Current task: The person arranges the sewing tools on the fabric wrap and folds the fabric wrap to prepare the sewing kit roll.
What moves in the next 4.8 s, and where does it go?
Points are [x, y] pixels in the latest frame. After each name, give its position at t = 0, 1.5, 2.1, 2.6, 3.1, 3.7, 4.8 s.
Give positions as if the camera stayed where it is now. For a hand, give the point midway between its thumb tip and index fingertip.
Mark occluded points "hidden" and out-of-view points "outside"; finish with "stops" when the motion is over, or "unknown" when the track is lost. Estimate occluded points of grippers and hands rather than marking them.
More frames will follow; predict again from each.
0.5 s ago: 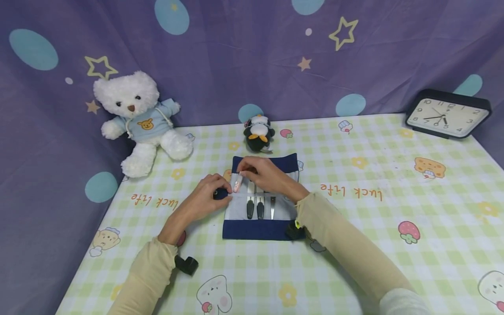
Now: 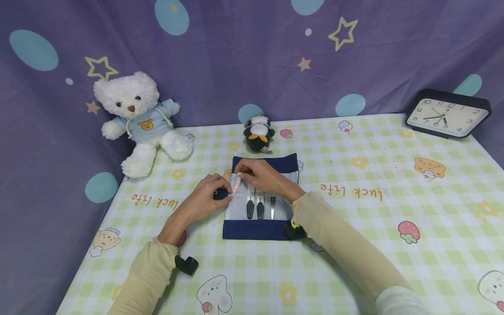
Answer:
small pink seam ripper: [236, 184] [236, 184] [236, 187] [235, 189] [234, 192] stops

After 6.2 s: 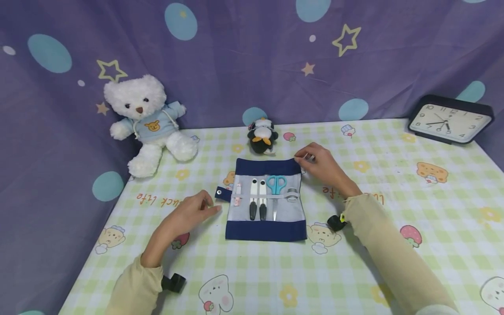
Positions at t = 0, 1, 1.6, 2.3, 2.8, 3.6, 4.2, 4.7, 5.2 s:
navy fabric tool wrap: [266, 199] [266, 198] [266, 199] [269, 203] [275, 204] [279, 201] stops
small pink seam ripper: [238, 194] [238, 194] [238, 194] [248, 184] [263, 178] [278, 174] stops
left hand: [212, 207] [222, 236] [220, 236] [212, 212] [220, 188] [235, 169] [236, 172] [245, 229] [237, 235]
right hand: [290, 159] [288, 158] [291, 159] [313, 183] [321, 213] [316, 235] [318, 234] [313, 235] [313, 235]

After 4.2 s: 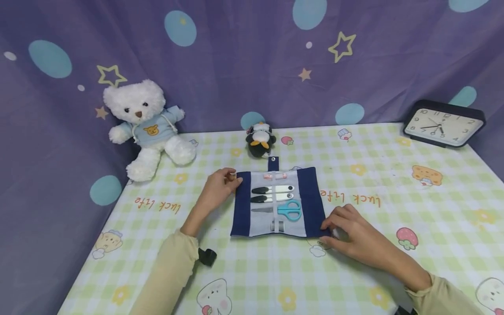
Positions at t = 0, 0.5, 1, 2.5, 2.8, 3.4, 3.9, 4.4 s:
left hand: [234, 175] [243, 232] [235, 238] [231, 217] [232, 215] [232, 211] stops
right hand: [316, 236] [311, 237] [311, 237] [311, 214] [311, 212] [308, 206] [308, 205] [308, 210]

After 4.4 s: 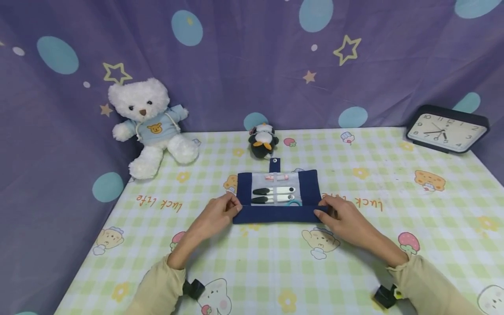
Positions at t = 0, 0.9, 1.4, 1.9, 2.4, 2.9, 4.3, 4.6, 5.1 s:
navy fabric tool wrap: [278, 199] [278, 198] [278, 197] [278, 196] [278, 192] [278, 190] stops
left hand: [235, 208] [246, 218] [245, 218] [241, 213] [239, 202] [237, 195] [238, 184] stops
right hand: [310, 212] [308, 205] [301, 216] [303, 214] [303, 207] [302, 194] [301, 184] stops

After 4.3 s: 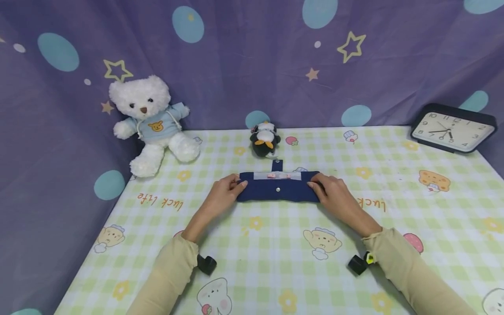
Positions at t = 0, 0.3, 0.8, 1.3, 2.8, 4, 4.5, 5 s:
right hand: [303, 184] [304, 182] [305, 181] [299, 174] [270, 167] [271, 193] stops

